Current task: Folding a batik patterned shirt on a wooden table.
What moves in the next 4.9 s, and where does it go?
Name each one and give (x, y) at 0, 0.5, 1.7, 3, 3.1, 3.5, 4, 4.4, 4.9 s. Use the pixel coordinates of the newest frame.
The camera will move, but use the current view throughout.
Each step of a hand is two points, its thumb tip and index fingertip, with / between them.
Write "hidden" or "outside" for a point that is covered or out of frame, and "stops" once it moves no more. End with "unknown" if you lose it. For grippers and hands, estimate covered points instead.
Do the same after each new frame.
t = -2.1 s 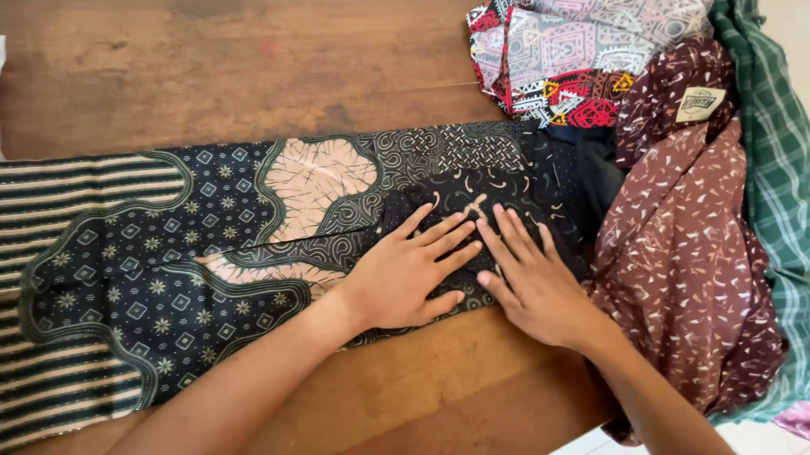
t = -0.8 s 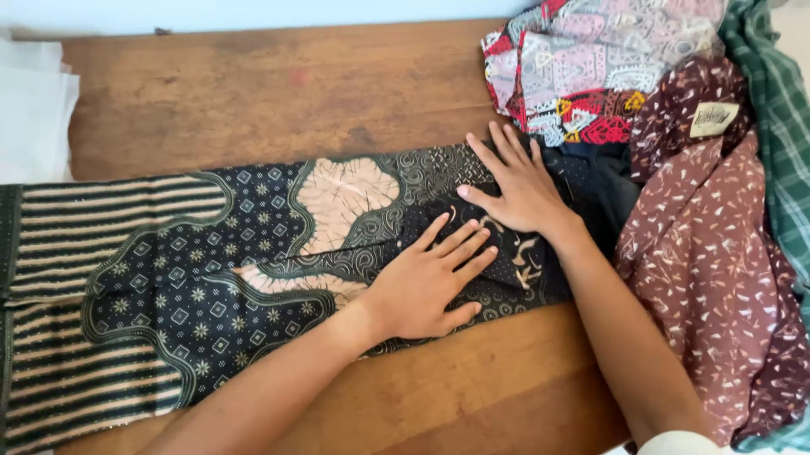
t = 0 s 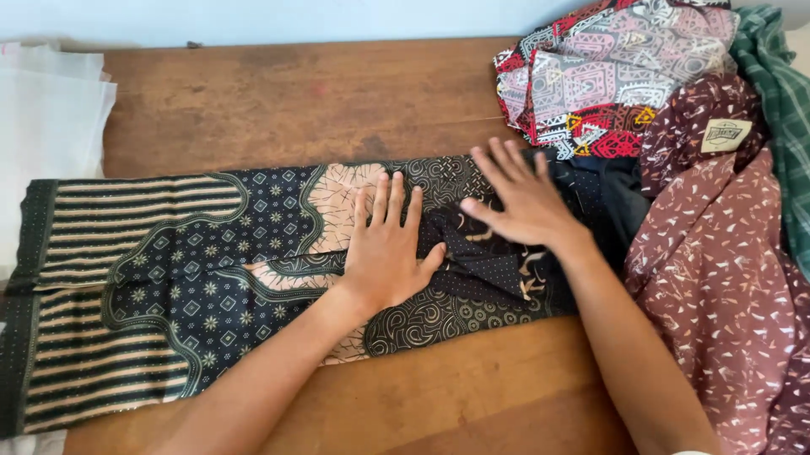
left hand: (444, 245)/(416, 191) (443, 245)/(417, 191) (77, 216)/outside (411, 228)/(393, 170) (413, 229)/(392, 171) (413, 227)/(393, 169) (416, 227)/(394, 169) (413, 227)/(389, 170) (302, 217)/(266, 167)
right hand: (465, 202)/(475, 148) (447, 223)/(453, 160) (432, 217)/(436, 159) (465, 199)/(481, 155) (476, 195)/(500, 151) (450, 207)/(460, 158) (453, 192)/(463, 148) (447, 196)/(458, 146) (447, 198)/(456, 150)

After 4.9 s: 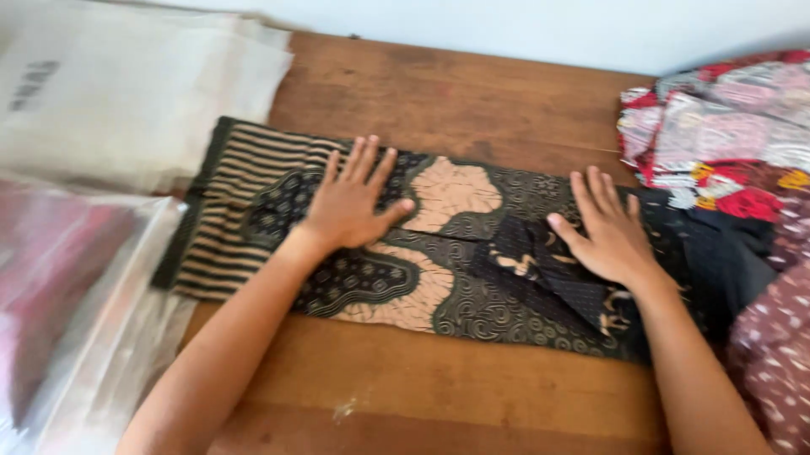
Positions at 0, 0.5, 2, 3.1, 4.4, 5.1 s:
dark batik patterned shirt: (443, 246) (438, 236) (485, 252) (459, 254) (456, 266) (458, 266)
left hand: (412, 204)/(392, 154) (257, 164)/(192, 150) (365, 267)/(327, 198) (291, 212)/(267, 207) (545, 249)/(532, 183) (544, 250)/(533, 184)
right hand: (556, 220)/(577, 174) (551, 217)/(576, 172) (551, 217)/(571, 174) (536, 221)/(552, 176) (609, 217)/(647, 180) (582, 216)/(608, 169)

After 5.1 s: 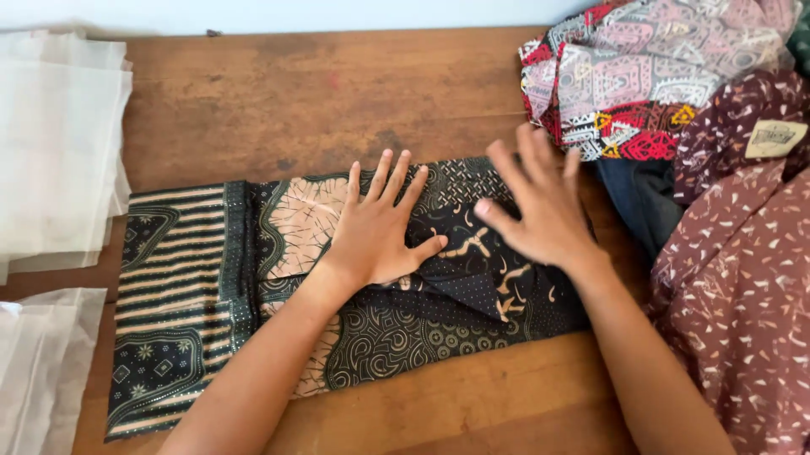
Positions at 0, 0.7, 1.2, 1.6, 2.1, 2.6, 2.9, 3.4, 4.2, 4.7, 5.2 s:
left hand: (444, 243)/(423, 171) (446, 241)/(424, 169) (447, 227)/(416, 168) (416, 177)/(394, 157) (422, 173)/(398, 173) (473, 228)/(463, 175) (473, 233)/(458, 171) stops
right hand: (475, 200)/(494, 143) (490, 188)/(511, 145) (523, 171)/(529, 147) (552, 142)/(550, 141) (533, 165)/(531, 147) (480, 187)/(479, 143) (523, 167)/(536, 130) (479, 193)/(486, 148) (473, 201)/(472, 156) (457, 195)/(465, 142) (509, 183)/(510, 138)

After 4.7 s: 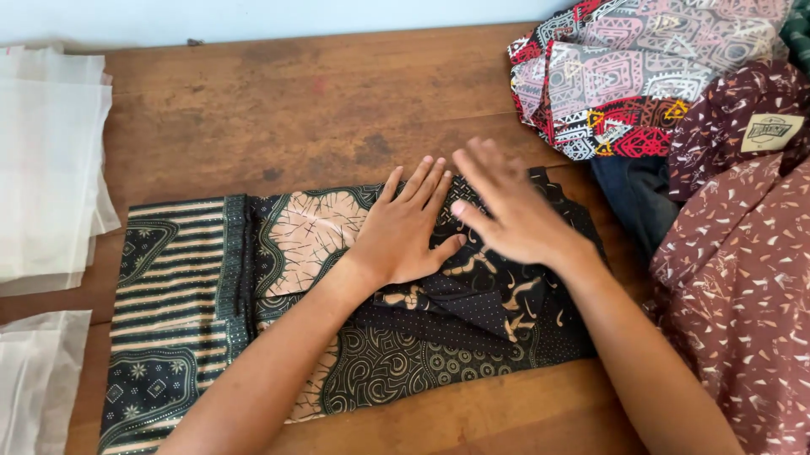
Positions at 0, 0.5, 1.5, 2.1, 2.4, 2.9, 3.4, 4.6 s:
dark batik patterned shirt: (354, 297) (353, 296) (371, 294) (376, 290) (369, 285) (363, 283) (367, 287) (361, 290)
left hand: (462, 242)/(447, 174) (464, 243)/(447, 174) (310, 129)/(348, 65) (220, 286)/(169, 231) (265, 329)/(225, 256) (244, 345)/(189, 276) (226, 339)/(178, 275) (268, 350)/(255, 281)
right hand: (449, 201)/(456, 146) (502, 186)/(501, 140) (461, 211)/(460, 166) (461, 208)/(456, 164) (460, 208)/(456, 162) (459, 206)/(454, 161) (461, 207)/(455, 163) (401, 285)/(388, 219)

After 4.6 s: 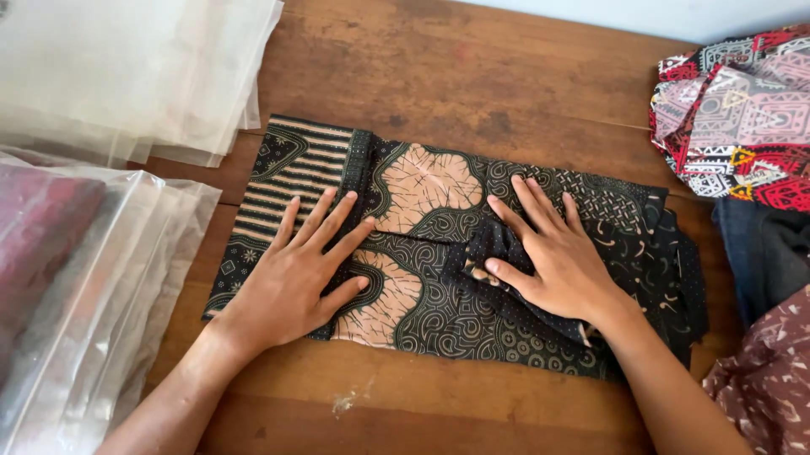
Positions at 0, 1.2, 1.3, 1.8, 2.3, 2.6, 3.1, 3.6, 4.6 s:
left hand: (364, 280)/(370, 215) (422, 301)/(433, 237) (422, 302)/(435, 237) (429, 304)/(430, 225) (428, 304)/(430, 226) (430, 303)/(429, 225) (428, 305)/(433, 226) stops
right hand: (490, 264)/(496, 197) (493, 264)/(489, 208) (495, 269)/(492, 205) (507, 259)/(500, 206) (547, 220)/(513, 216) (514, 250)/(508, 211) (505, 261)/(506, 201) stops

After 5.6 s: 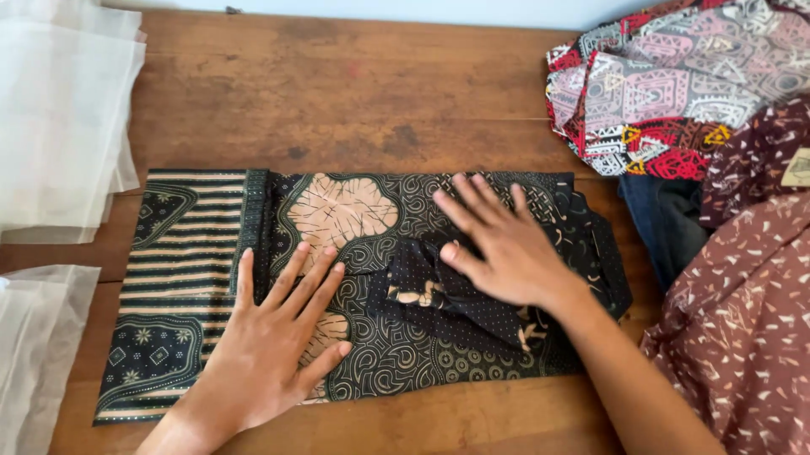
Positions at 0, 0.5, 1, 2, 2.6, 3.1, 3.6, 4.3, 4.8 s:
left hand: (348, 343)/(338, 263) (349, 341)/(341, 261) (347, 339)/(337, 261) (351, 341)/(341, 263) (352, 340)/(342, 260) (353, 342)/(343, 264) (350, 343)/(339, 264) (351, 345)/(337, 266) (260, 286)/(217, 205)
right hand: (442, 249)/(437, 190) (461, 226)/(472, 167) (487, 210)/(503, 157) (475, 221)/(490, 162) (469, 224)/(484, 165) (461, 237)/(462, 182) (459, 237)/(450, 188) (459, 238)/(450, 185) (452, 236)/(441, 188)

